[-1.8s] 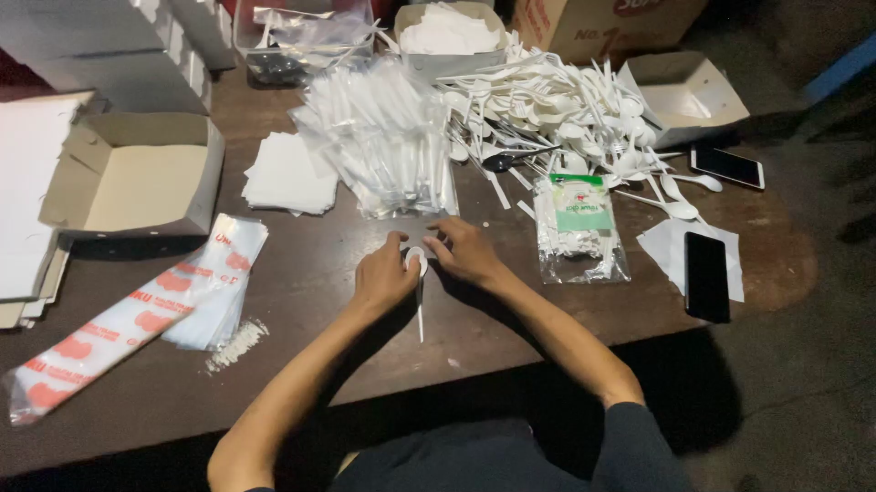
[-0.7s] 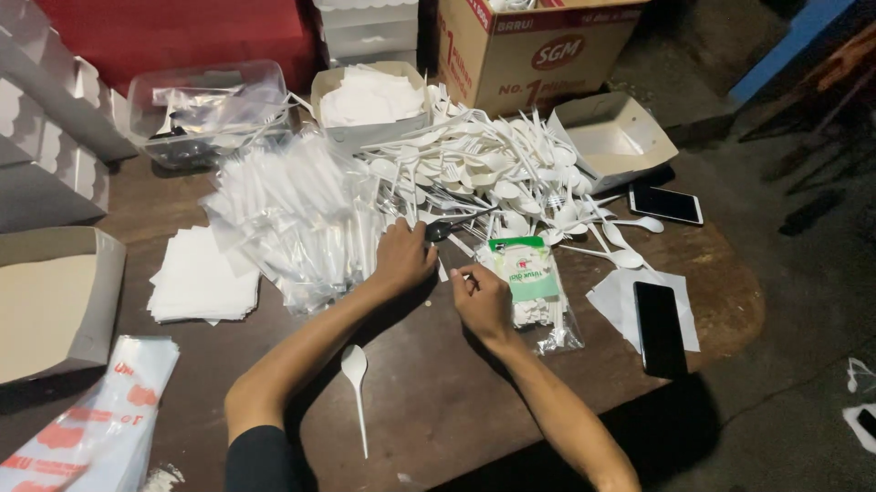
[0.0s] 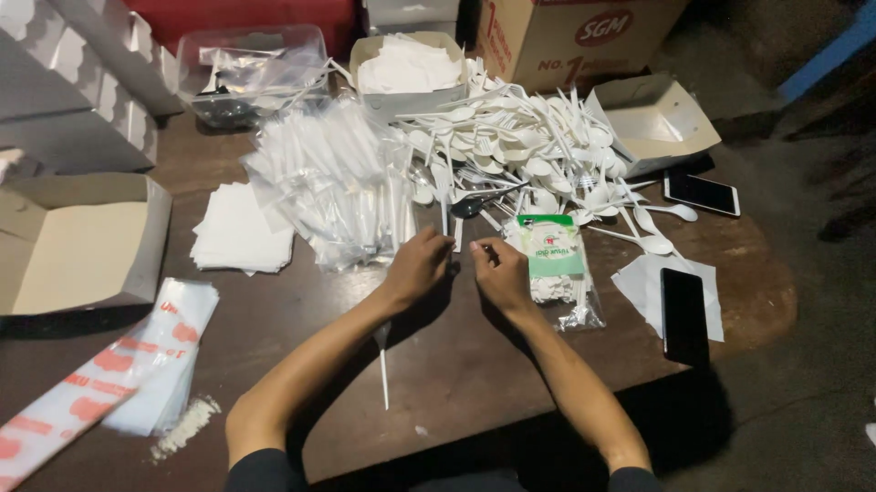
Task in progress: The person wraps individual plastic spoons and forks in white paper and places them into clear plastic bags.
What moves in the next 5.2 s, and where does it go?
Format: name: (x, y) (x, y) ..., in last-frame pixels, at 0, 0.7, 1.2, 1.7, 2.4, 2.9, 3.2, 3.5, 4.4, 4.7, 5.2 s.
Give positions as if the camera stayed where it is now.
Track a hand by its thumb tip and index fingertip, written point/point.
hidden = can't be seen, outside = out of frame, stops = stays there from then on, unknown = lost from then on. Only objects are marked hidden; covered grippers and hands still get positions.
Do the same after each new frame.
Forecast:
white plastic spoon: (383, 364) (383, 364) (375, 356) (371, 357) (369, 345) (381, 332) (388, 334) stops
white plastic fork: (445, 219) (404, 292) (391, 329) (374, 341) (373, 337) (382, 328) (388, 333) stops
white paper napkin: (241, 227) (241, 227) (241, 227) (241, 227) (241, 227) (241, 227) (241, 227) (241, 227) (233, 236) (305, 253) (411, 289)
left hand: (450, 255)/(453, 244) (368, 308)/(366, 291) (369, 315)/(357, 322) (348, 324)/(341, 334) (345, 325)/(333, 331) (347, 329)/(332, 335) (317, 319)/(313, 319) (302, 338)/(294, 311) (298, 318)/(286, 303) (282, 298)/(210, 260) (372, 292)/(373, 288)
right hand: (472, 244)/(473, 247) (397, 308)/(401, 299) (380, 344)/(384, 330) (364, 359)/(365, 348) (369, 357)/(368, 350) (384, 345)/(374, 339) (342, 292)/(351, 283) (292, 266)/(291, 254) (254, 222)/(260, 223) (328, 234)/(330, 237) (434, 274)/(432, 272)

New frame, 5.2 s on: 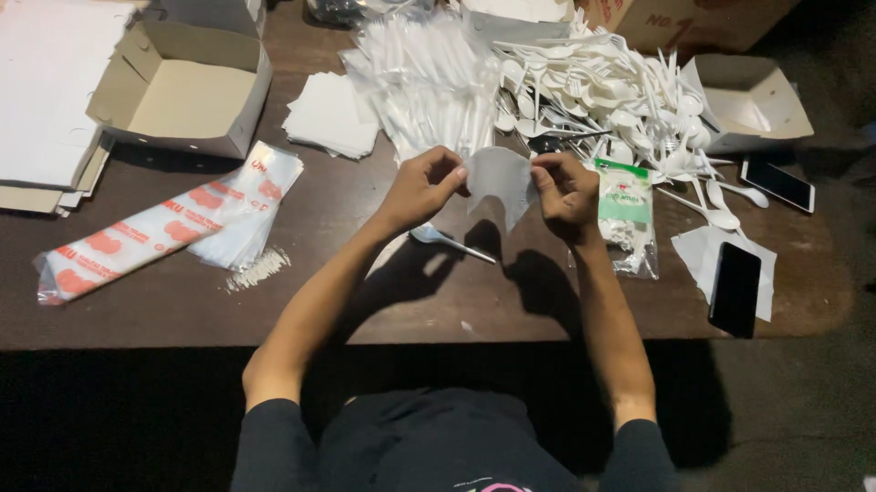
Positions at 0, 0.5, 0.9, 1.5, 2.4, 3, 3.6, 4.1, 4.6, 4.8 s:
white plastic spoon: (450, 243) (450, 243) (454, 248) (476, 255) (479, 251) hidden hidden hidden hidden hidden
white plastic fork: (450, 242) (450, 242) (454, 247) (476, 254) (479, 249) hidden hidden hidden hidden hidden
white paper napkin: (501, 183) (491, 216) (500, 221) (483, 258) (482, 261) (470, 266) (472, 264) (475, 263) stops
left hand: (469, 172)/(469, 171) (446, 189)/(435, 179) (430, 235)/(420, 223) (450, 238)/(443, 228) (455, 236)/(446, 231) (452, 230)/(443, 223) (453, 231)/(447, 221) (453, 230)/(446, 221) (466, 244)/(465, 231) (463, 238)/(462, 224)
right hand: (534, 164)/(531, 164) (528, 189)/(525, 186) (538, 193)/(541, 186) (506, 233)/(496, 199) (503, 234)/(493, 202) (478, 258)/(479, 255) (478, 244)/(476, 230) (477, 248)/(481, 234) (475, 242)/(478, 235) (481, 240)/(483, 231)

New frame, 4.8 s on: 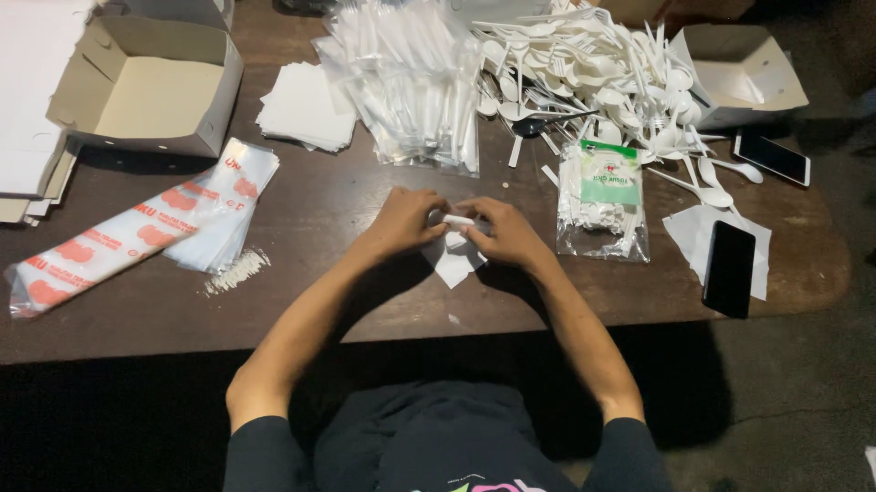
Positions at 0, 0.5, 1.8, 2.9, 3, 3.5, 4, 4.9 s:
white paper napkin: (456, 246) (448, 236) (449, 226) (446, 223) (445, 220) (445, 218) (450, 204) (448, 226)
left hand: (445, 228)/(444, 213) (437, 233)/(442, 202) (451, 222)/(448, 215) (439, 232)/(434, 220) (434, 232)/(432, 217) (436, 231)/(429, 216) (430, 185)/(428, 193) (428, 216)/(425, 206)

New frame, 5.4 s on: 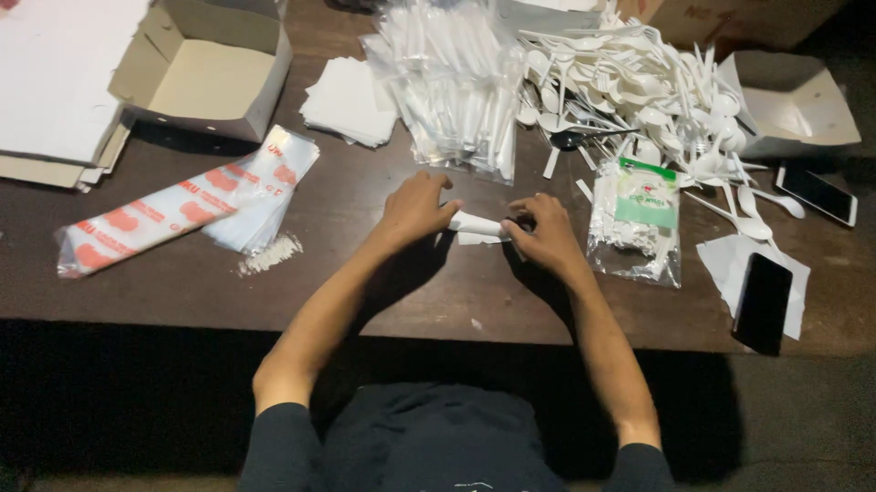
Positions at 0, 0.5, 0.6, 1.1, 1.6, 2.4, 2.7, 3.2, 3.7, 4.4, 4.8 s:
clear plastic bag: hidden hidden hidden (269, 207) (298, 202) (468, 195) (462, 200) (454, 178) (464, 195) (464, 199) (458, 201)
left hand: (459, 203)/(449, 188) (286, 205)/(282, 196) (274, 220)/(259, 202) (271, 228)/(263, 215) (283, 213)/(284, 206) (467, 168)/(483, 157) (451, 183)/(464, 144) (403, 152)/(398, 130) (485, 207)/(483, 198) (473, 185)/(472, 179) (478, 192)/(478, 185)
right hand: (504, 227)/(510, 209) (379, 212)/(382, 208) (339, 221)/(342, 214) (309, 229)/(305, 207) (331, 207)/(315, 167) (483, 201)/(487, 179) (479, 206)/(490, 208) (513, 183)/(515, 156) (491, 196)/(500, 168) (473, 212)/(482, 193) (457, 231)/(461, 214)

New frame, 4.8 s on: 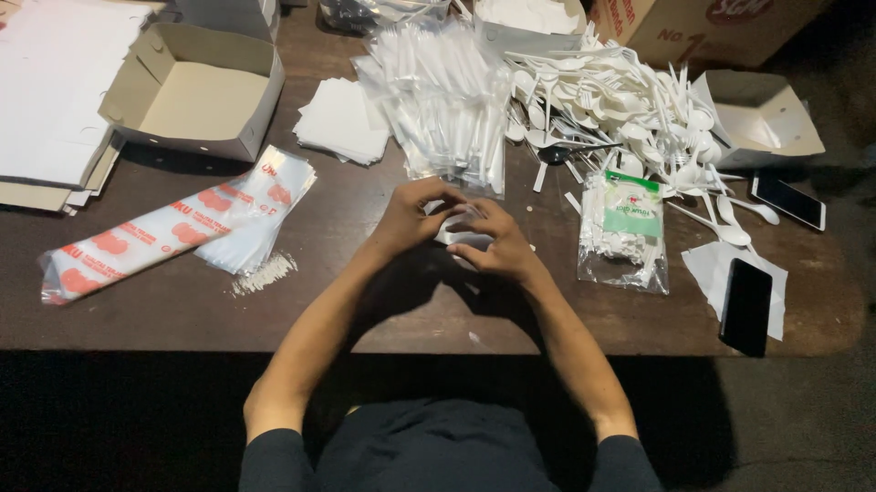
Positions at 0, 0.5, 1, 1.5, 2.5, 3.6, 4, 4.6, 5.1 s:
white paper napkin: (468, 239) (468, 239) (460, 238) (483, 216) (542, 192) (510, 200) (504, 211) (486, 216) (472, 230)
clear plastic bag: (449, 217) (458, 215) (450, 224) (447, 234) (454, 232) (461, 237) (459, 246) stops
left hand: (468, 208)/(468, 201) (459, 203)/(459, 197) (458, 207)/(458, 201) (456, 207)/(457, 202) (458, 206)/(462, 200) (488, 238)/(480, 186) (475, 247)/(481, 177) (479, 234)/(472, 176) (478, 229)/(469, 171)
right hand: (449, 246)/(452, 229) (474, 224)/(483, 205) (463, 243)/(479, 232) (487, 226)/(489, 204) (551, 192)/(588, 192) (517, 197)/(569, 169) (509, 201)/(549, 168) (493, 210)/(525, 184) (506, 198)/(512, 192)

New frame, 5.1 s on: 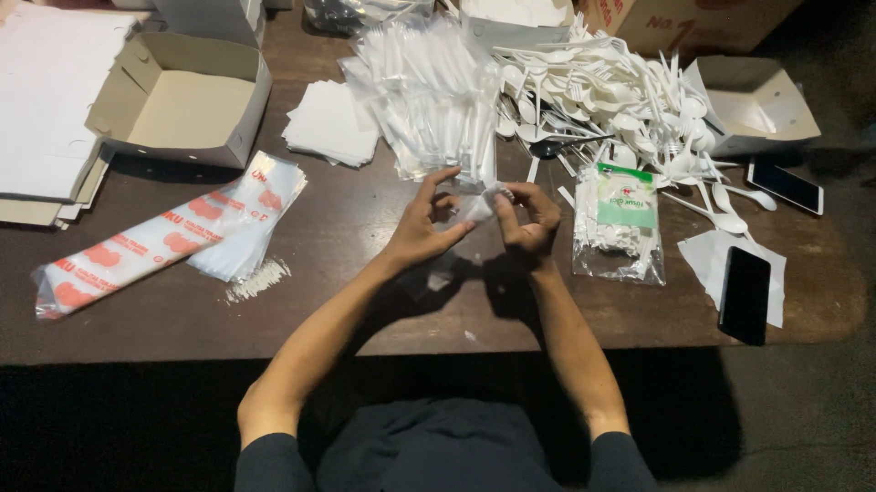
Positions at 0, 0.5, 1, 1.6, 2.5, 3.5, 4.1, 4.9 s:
white paper napkin: (463, 225) (447, 240) (446, 250) (460, 229) (463, 222) (453, 246) stops
clear plastic bag: (449, 242) (443, 246) (444, 251) (458, 233) (458, 227) (456, 245) stops
left hand: (470, 225)/(458, 166) (470, 218)/(455, 162) (467, 217)/(454, 163) (472, 237)/(462, 174) (452, 238)/(452, 190) (322, 196)/(319, 186) (306, 191)/(294, 170) (308, 191)/(310, 188)
right hand: (496, 192)/(502, 186) (475, 204)/(478, 197) (469, 210)/(470, 209) (489, 195)/(498, 195) (494, 202)/(503, 211) (378, 178)/(385, 168) (340, 172)/(343, 150) (367, 190)/(361, 175)

